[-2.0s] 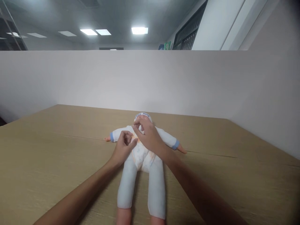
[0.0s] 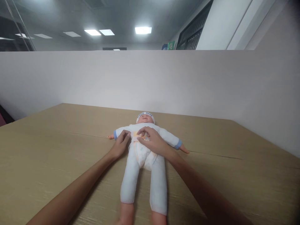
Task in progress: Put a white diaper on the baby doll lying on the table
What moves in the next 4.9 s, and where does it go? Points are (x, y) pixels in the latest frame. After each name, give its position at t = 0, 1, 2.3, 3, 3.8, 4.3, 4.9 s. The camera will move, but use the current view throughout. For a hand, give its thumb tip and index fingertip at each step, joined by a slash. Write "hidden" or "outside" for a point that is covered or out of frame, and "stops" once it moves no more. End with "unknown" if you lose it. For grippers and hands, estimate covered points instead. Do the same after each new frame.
left hand: (131, 134)/(131, 137) (132, 134)/(131, 138) (135, 133)/(133, 138) (132, 138)/(134, 133) (133, 131)/(131, 131) (128, 141)/(131, 135) (135, 148)/(136, 135)
right hand: (139, 137)/(139, 135) (139, 137)/(138, 135) (139, 137)/(138, 136) (139, 137)/(138, 136) (142, 133)/(142, 133) (171, 147)/(168, 141) (157, 156)/(155, 140)

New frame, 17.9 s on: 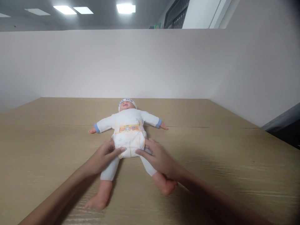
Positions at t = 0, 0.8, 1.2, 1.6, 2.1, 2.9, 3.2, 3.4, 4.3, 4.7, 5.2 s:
left hand: (126, 148)/(128, 146) (125, 147)/(129, 144) (127, 159)/(127, 147) (125, 156)/(129, 145) (125, 151)/(129, 144) (126, 158)/(127, 146) (120, 158)/(122, 148) (122, 156)/(123, 150) (123, 157)/(127, 144) (123, 155)/(127, 150) (123, 157)/(127, 144)
right hand: (136, 150)/(134, 145) (137, 154)/(140, 152) (136, 154)/(138, 151) (137, 155)/(137, 151) (138, 148)/(143, 152) (138, 146)/(143, 152) (138, 146)/(145, 153) (138, 147)/(145, 153) (139, 160)/(137, 150) (139, 160)/(134, 147) (138, 153)/(133, 143)

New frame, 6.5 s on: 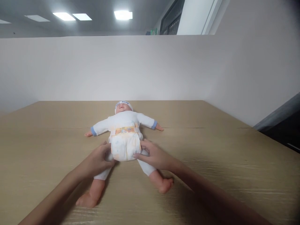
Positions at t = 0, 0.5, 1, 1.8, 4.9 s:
left hand: (114, 160)/(118, 153) (111, 162)/(118, 154) (112, 162)/(121, 151) (118, 156)/(120, 154) (122, 156)/(122, 151)

